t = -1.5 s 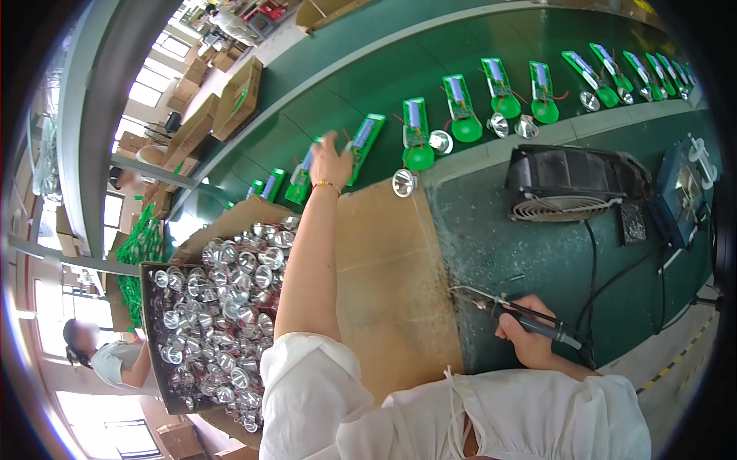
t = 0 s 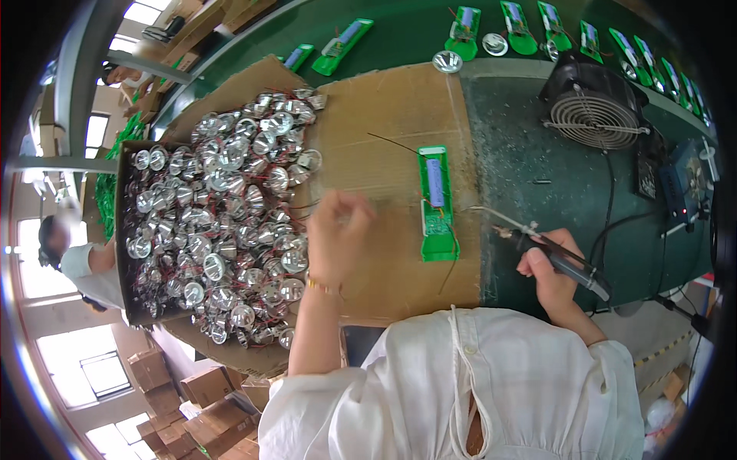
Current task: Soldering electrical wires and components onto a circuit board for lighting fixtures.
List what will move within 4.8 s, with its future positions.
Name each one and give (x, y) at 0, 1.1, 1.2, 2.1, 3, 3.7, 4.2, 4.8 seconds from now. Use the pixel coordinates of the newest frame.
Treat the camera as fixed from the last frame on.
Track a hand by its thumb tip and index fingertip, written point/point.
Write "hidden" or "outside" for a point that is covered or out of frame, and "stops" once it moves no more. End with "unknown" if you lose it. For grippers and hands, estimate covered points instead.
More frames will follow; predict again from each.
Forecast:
soldering iron with solder feeder: (557, 258) (539, 268) (540, 268) (539, 273) (528, 265) (538, 262) (560, 240) (547, 237)
green lamp housing with battery: (436, 204) (434, 203) (434, 203) (435, 202) (434, 203) (434, 203) (432, 129) (443, 26)
green lamp housing with battery: (343, 46) (343, 46) (343, 46) (343, 46) (343, 46) (343, 46) (343, 46) (380, 64)
silver reflector cup with wires: hidden (418, 281) (418, 281) (411, 278) (422, 281) (421, 279) (430, 200) (416, 57)
left hand: (364, 205)/(361, 207) (429, 241)/(422, 244) (429, 240)/(422, 244) (383, 260)/(378, 257) (427, 242)/(420, 248) (426, 241)/(419, 250) (412, 170)/(412, 182) (377, 100)/(358, 82)
right hand: (528, 249)/(532, 240) (513, 259)/(517, 248) (513, 259)/(517, 248) (514, 263)/(518, 254) (498, 258)/(503, 248) (511, 248)/(514, 241) (533, 221)/(535, 217) (519, 222)/(523, 219)

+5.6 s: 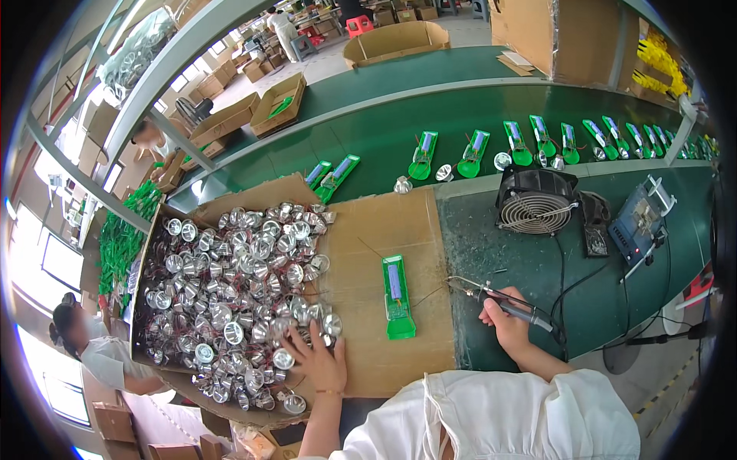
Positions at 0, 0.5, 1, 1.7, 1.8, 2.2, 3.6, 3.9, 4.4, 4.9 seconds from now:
soldering iron with solder feeder: (518, 310) (518, 314) (514, 314) (474, 325) (473, 324) (477, 320) (478, 327) (485, 325) (499, 322) (528, 305)
green lamp housing with battery: (397, 297) (397, 297) (397, 297) (399, 294) (399, 293) (399, 293) (397, 291) (397, 291) (396, 291) (422, 237)
silver reflector cup with wires: hidden (357, 289) (358, 290) hidden hidden hidden hidden hidden hidden (416, 293)
left hand: (342, 341)/(314, 322) (360, 311)/(339, 284) (353, 268)/(349, 265) (395, 318)/(390, 324) (395, 317)/(390, 323) (395, 316)/(390, 323) (399, 322)/(394, 324) (398, 322)/(393, 325) (395, 320)/(391, 323) (411, 269)/(407, 276)
right hand: (488, 299)/(491, 297) (492, 303)/(494, 300) (491, 305)/(493, 303) (446, 324)/(450, 317) (445, 323)/(449, 316) (450, 318)/(453, 313) (452, 324)/(456, 320) (458, 321)/(461, 315) (474, 318)/(477, 311) (506, 296)/(509, 293)

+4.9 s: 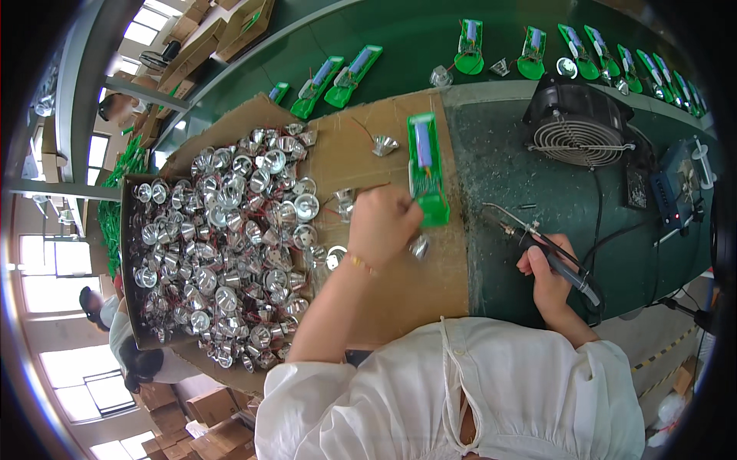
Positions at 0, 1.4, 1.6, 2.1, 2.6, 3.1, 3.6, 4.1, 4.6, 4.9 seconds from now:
soldering iron with solder feeder: (557, 263) (551, 252) (557, 258) (531, 273) (518, 264) (518, 259) (525, 264) (517, 276) (526, 271) (541, 267)
green lamp housing with battery: (426, 168) (428, 62) stops
green lamp housing with battery: (354, 75) (354, 75) (354, 75) (354, 75) (425, 203) (425, 204) (423, 205) (420, 205) (418, 207) (414, 63)
silver reflector cup with wires: (419, 246) (401, 90) stops
silver reflector cup with wires: hidden hidden hidden hidden (416, 281) (418, 278) (418, 279) (418, 277) (416, 279) (406, 93)
left hand: (414, 203)/(410, 212) (395, 223)/(386, 224) (368, 189)/(365, 183) (404, 248)/(402, 252) (413, 241)/(408, 247) (416, 240)/(410, 247) (417, 243)/(412, 248) (419, 242)/(413, 248) (418, 243)/(412, 248) (409, 241)/(406, 247)
right hand: (533, 247)/(536, 241) (529, 236)/(529, 233) (532, 240)/(534, 235) (497, 262)/(503, 252) (481, 253)/(487, 246) (479, 248)/(485, 242) (489, 250)/(493, 243) (484, 261)/(490, 254) (496, 257)/(500, 248) (506, 248)/(510, 241)

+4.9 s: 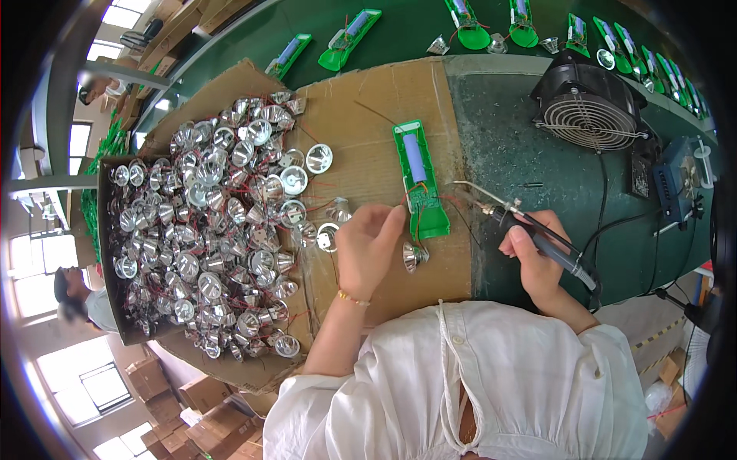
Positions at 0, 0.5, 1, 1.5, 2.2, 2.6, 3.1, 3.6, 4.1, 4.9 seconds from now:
soldering iron with solder feeder: (549, 250) (562, 235) (558, 228) (551, 247) (509, 259) (510, 260) (523, 261) (525, 265) (514, 268) (527, 265)
green lamp housing with battery: (349, 39) (363, 23) (397, 164) (406, 200) stops
left hand: (408, 217)/(405, 223) (357, 38)/(335, 33) (412, 200)/(376, 176) (322, 133)/(324, 141) (404, 230)/(396, 238) (404, 229)/(396, 237) (402, 229)/(393, 234) (401, 239)/(397, 235) (401, 232)/(395, 232) (405, 231)/(400, 234)
right hand: (514, 228)/(518, 221) (531, 210)/(535, 209) (531, 207)/(534, 204) (521, 228)/(525, 222) (473, 252)/(479, 244) (476, 251)/(480, 241) (490, 249)/(493, 240) (491, 255)/(495, 245) (478, 257)/(484, 248) (492, 254)/(496, 243)

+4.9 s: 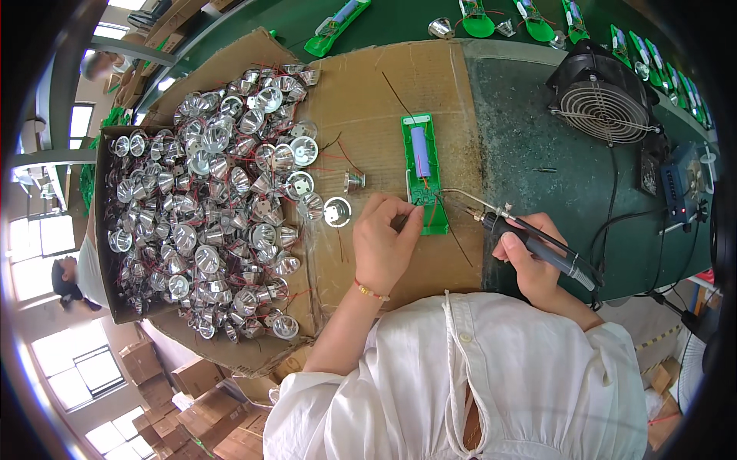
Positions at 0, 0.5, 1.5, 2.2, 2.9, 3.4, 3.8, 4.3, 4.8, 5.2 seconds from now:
soldering iron with solder feeder: (541, 248) (553, 250) (560, 233) (559, 236) (566, 212) (578, 205) (539, 256) (527, 262) (527, 261) (542, 265)
green lamp housing with battery: (424, 174) (432, 190) (409, 92) (441, 10) stops
green lamp housing with battery: (337, 25) (337, 25) (337, 25) (363, 16) (429, 171) (424, 189) stops
left hand: (417, 208)/(411, 211) (387, 219)/(387, 210) (396, 118)/(365, 129) (368, 15)/outside (442, 207)/(413, 159) (383, 152)/(376, 153) (394, 225)/(392, 224) (406, 221)/(401, 224) stops
right hand: (507, 234)/(510, 225) (521, 232)/(524, 223) (538, 215)/(538, 211) (530, 212)/(534, 210) (549, 195)/(548, 191) (560, 191)/(556, 188) (509, 249)/(516, 231) (489, 250)/(498, 241) (490, 245)/(495, 238) (516, 252)/(522, 237)

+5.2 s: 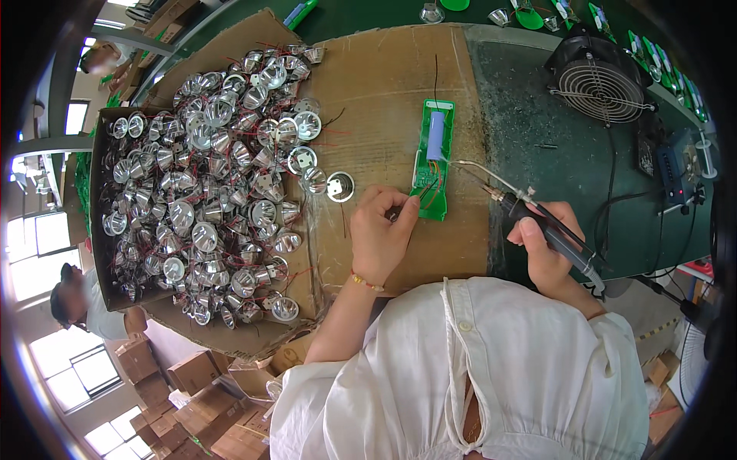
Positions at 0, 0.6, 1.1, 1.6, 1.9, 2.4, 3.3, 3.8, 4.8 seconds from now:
soldering iron with solder feeder: (550, 235) (537, 229) (529, 218) (540, 230) (551, 228) (569, 210) (568, 198) (564, 206) (523, 212)
green lamp housing with battery: (433, 159) (434, 158) (434, 158) (433, 159) (432, 156) (412, 36) outside stops
green lamp housing with battery: (299, 14) (299, 14) (299, 14) (299, 14) (299, 14) (299, 14) (428, 109) (424, 149) (429, 148)
silver reflector cup with wires: hidden hidden hidden hidden hidden (395, 96) (396, 21) stops
left hand: (414, 198)/(408, 201) (415, 189)/(407, 195) (414, 189)/(408, 195) (412, 189)/(407, 196) (414, 190)/(406, 195) (394, 60)/(389, 66) (427, 135)/(417, 83) (326, 112)/(323, 113) (409, 179)/(403, 179)
right hand: (524, 221)/(529, 207) (500, 214)/(505, 207) (495, 202)/(497, 200) (507, 214)/(510, 206) (522, 209)/(524, 203) (541, 187)/(543, 186) (540, 176)/(540, 175) (536, 181)/(538, 179) (485, 195)/(490, 192)

